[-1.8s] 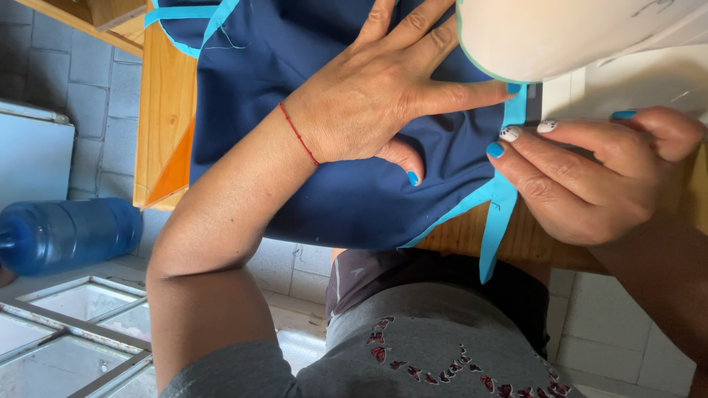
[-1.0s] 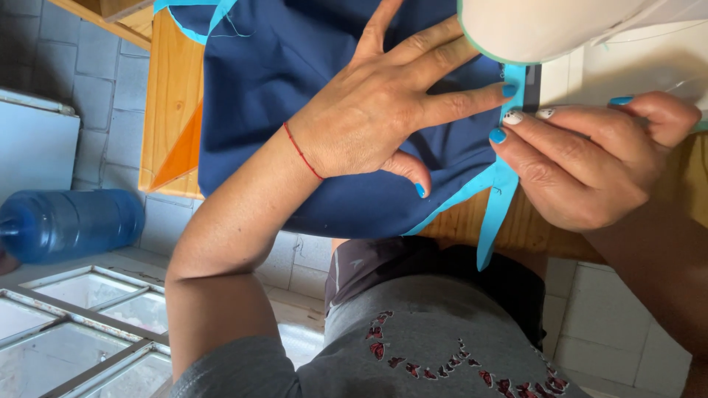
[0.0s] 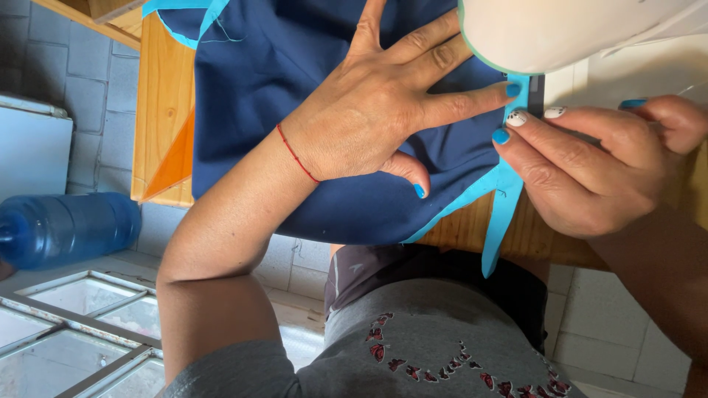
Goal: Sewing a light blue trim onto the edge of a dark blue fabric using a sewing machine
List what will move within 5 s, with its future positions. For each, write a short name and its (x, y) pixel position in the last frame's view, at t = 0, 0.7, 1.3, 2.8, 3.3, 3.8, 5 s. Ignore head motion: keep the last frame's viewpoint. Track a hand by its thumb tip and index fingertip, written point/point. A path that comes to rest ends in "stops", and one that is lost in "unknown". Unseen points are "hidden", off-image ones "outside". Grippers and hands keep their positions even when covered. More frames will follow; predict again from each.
dark blue fabric: (326, 113) (326, 110) (327, 109) (326, 107) (327, 107) (327, 108) (326, 129)
light blue trim strip: (508, 180) (509, 174) (509, 169) (510, 160) (511, 158) (509, 152) (512, 151)
left hand: (430, 205)/(502, 94) (424, 196)/(504, 87) (417, 191)/(508, 86) (407, 187)/(486, 34) (410, 178)/(484, 22) (414, 171)/(484, 14) (476, 145)/(494, 132)
right hand: (506, 127)/(514, 134) (511, 123)/(517, 134) (513, 116)/(516, 126) (531, 110)/(504, 114) (545, 113)/(505, 109) (562, 126)/(504, 102) (559, 139)/(518, 85)

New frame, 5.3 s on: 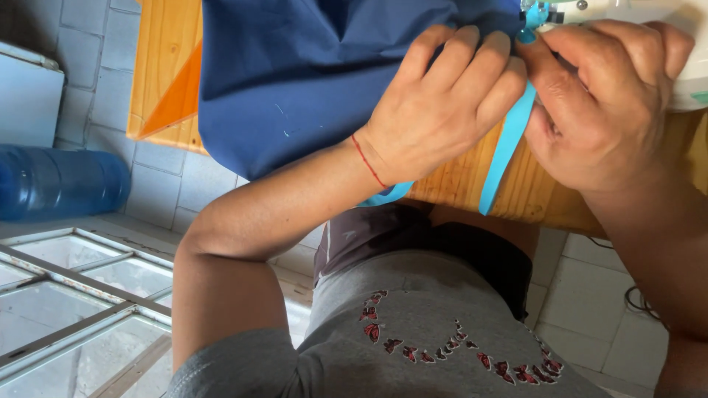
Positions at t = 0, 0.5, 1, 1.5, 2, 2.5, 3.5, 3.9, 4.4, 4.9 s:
dark blue fabric: (337, 66) (330, 60) (320, 59) (321, 52) (317, 52) (316, 52) (318, 49) (322, 50) (322, 49) (320, 45)
light blue trim strip: (520, 111) (515, 100) (516, 99) (533, 92) (513, 87) (502, 85) (555, 83) (559, 84) (555, 83) (545, 88)
left hand: (496, 69)/(508, 66) (506, 56)/(505, 58) (509, 58)/(484, 67) (502, 38)/(467, 57) (499, 50)/(462, 56) (491, 38)/(468, 60) (507, 22)/(499, 41) (518, 35)/(509, 46) (512, 51)/(490, 53) (514, 33)/(491, 46)
right hand: (563, 88)/(528, 51) (566, 69)/(530, 50) (546, 57)/(530, 45) (551, 66)/(532, 51) (554, 87)/(534, 46) (562, 86)/(536, 69) (549, 73)/(569, 69) (554, 70)/(570, 70) (553, 73)/(565, 73) (541, 81)/(559, 80)

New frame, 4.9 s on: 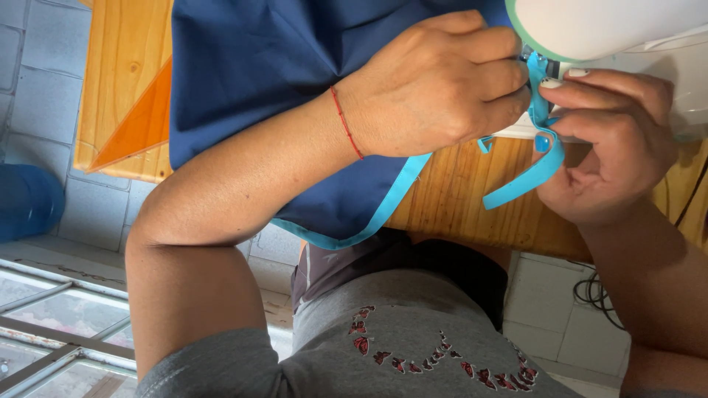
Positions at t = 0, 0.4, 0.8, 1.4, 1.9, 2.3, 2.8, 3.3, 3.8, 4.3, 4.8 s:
dark blue fabric: (323, 83) (328, 82) (330, 82) (334, 84) stops
light blue trim strip: (554, 138) (553, 141) (552, 144) (552, 145) (552, 147) (556, 148) (554, 147) (552, 146) (534, 144) (529, 146) (527, 144)
left hand: (531, 87)/(503, 96) (524, 100)/(505, 104) (524, 115)/(508, 115) (525, 114)/(524, 112) (521, 118)/(525, 110) (527, 119)/(515, 118) (524, 87)/(503, 108) (527, 93)/(516, 99) (535, 99)/(520, 109) (507, 184)/(516, 108) (515, 165)/(516, 117)
right hand: (547, 129)/(560, 126) (539, 131)/(555, 129) (533, 142)/(552, 130) (538, 134)/(553, 131) (536, 143)/(549, 134) (538, 143)/(554, 132) (537, 134)/(554, 132) (543, 137)/(557, 128) (555, 130)/(561, 125) (552, 131)/(556, 132) (575, 121)/(564, 128)

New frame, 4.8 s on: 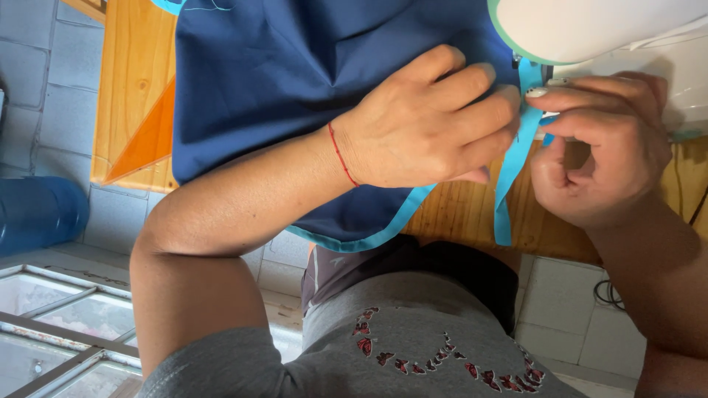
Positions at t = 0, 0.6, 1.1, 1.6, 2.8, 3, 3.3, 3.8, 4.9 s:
dark blue fabric: (326, 92) (331, 91) (330, 90) (328, 87) (329, 93) (308, 52) (303, 63) (311, 63) (310, 60)
light blue trim strip: (520, 146) (524, 150) (525, 152) (515, 153) (507, 143) (494, 140) (497, 141) (503, 142) (506, 139)
left hand: (508, 167)/(505, 119) (518, 127)/(500, 119) (515, 119)/(505, 112) (485, 96)/(484, 85) (193, 56)/(191, 43) (233, 24)/(236, 31) (469, 128)/(459, 85) (490, 126)/(486, 109) (483, 143)/(501, 101)
right hand: (569, 121)/(558, 128) (554, 102)/(523, 124) (543, 112)/(522, 126) (533, 110)/(511, 122) (557, 121)/(521, 142) (554, 118)/(529, 150) (548, 116)/(527, 152) (547, 115)/(529, 147) (553, 119)/(532, 139)

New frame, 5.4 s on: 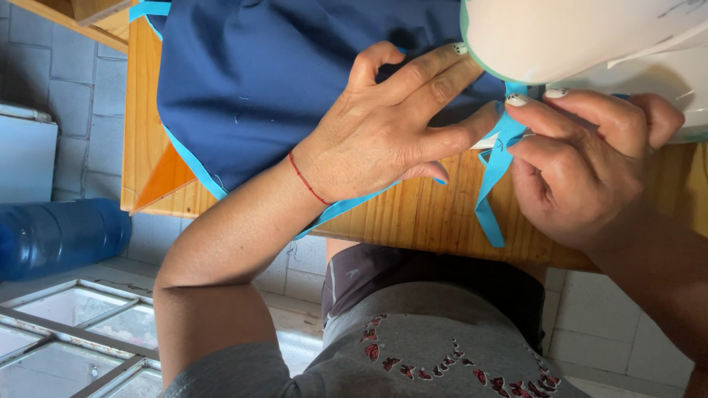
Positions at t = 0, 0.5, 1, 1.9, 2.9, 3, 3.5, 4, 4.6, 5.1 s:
left hand: (443, 176)/(494, 119) (431, 190)/(491, 116) (440, 189)/(479, 67) (469, 200)/(473, 51) (475, 194)/(470, 43) (476, 195)/(465, 47) (468, 191)/(475, 31) (487, 162)/(480, 113) (483, 117)/(479, 113) (471, 153)/(480, 64)
right hand: (552, 127)/(534, 149) (544, 125)/(531, 144) (546, 127)/(529, 148) (533, 135)/(535, 156) (542, 139)/(538, 148) (540, 140)/(536, 147) (543, 140)/(529, 136) (532, 122)/(524, 139) (565, 126)/(510, 125) (549, 133)/(507, 126)

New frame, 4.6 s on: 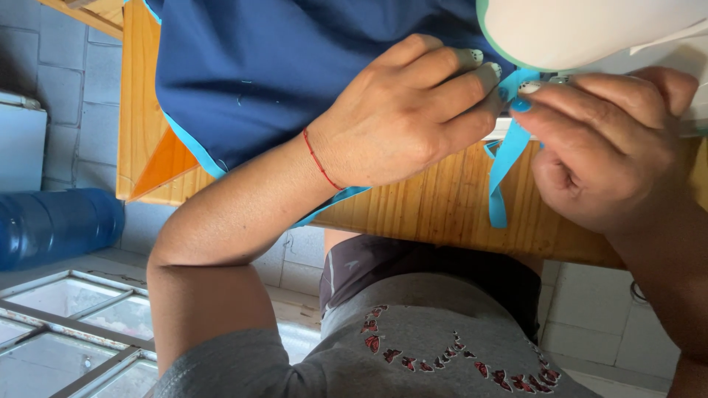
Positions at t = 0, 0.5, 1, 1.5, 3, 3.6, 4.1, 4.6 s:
dark blue fabric: (304, 75) (304, 70) (305, 69) (304, 65) (303, 57) (304, 54) (301, 59) (296, 59)
light blue trim strip: (512, 142) (512, 143) (515, 139) (518, 133) (528, 128) (532, 129) (530, 148) (527, 152)
left hand: (497, 106)/(492, 102) (483, 143)/(494, 52) (469, 187)/(494, 33) (473, 183)/(486, 32) (481, 173)/(480, 17) (477, 175)/(495, 25) (468, 176)/(498, 59) (459, 191)/(498, 49)
right hand: (577, 118)/(521, 116) (561, 125)/(517, 117) (550, 121)/(519, 112) (547, 125)/(521, 105) (569, 124)/(525, 79) (571, 125)/(527, 87) (542, 114)/(520, 116) (553, 112)/(520, 111)

